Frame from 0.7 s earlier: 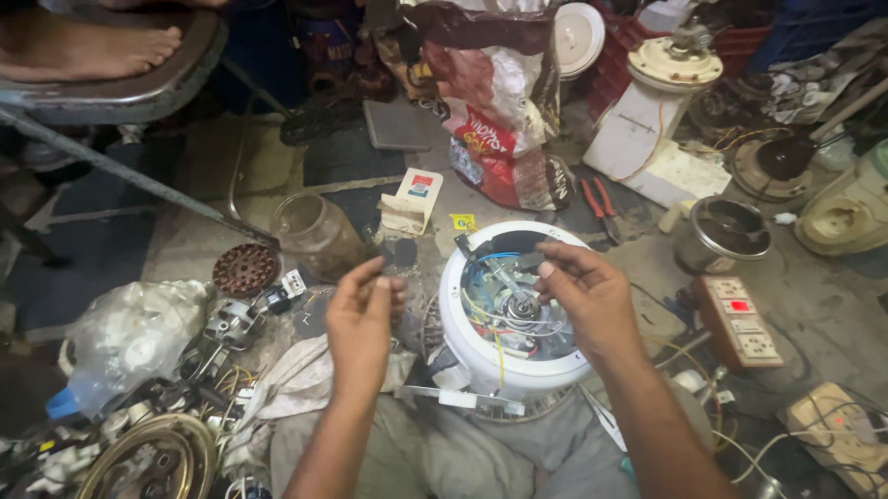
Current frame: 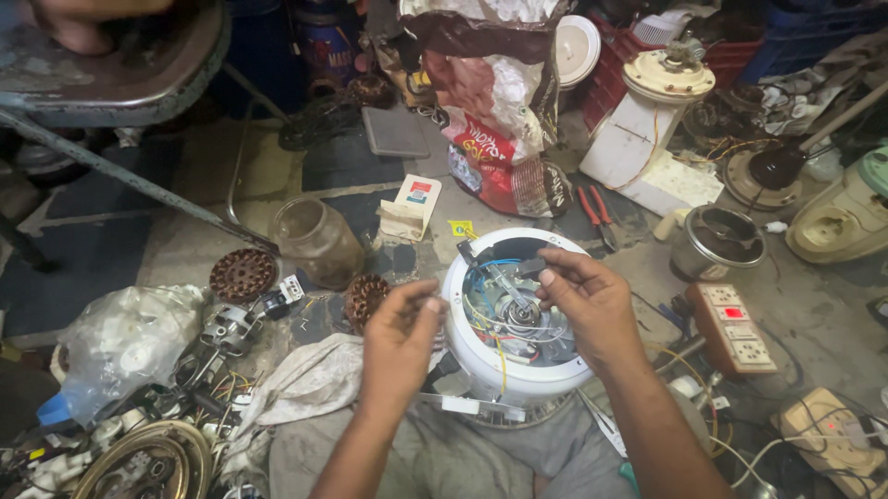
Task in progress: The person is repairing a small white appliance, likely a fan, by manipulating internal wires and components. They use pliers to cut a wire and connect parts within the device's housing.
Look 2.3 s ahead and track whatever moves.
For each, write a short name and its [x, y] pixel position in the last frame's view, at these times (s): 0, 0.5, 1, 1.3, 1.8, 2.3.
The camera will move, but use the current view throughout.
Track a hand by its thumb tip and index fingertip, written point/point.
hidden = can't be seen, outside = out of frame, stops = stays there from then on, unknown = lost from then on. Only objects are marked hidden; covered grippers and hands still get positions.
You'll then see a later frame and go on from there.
left hand: [438, 303]/[438, 283] [520, 270]/[519, 257] [511, 279]/[515, 254] [511, 275]/[514, 260] stops

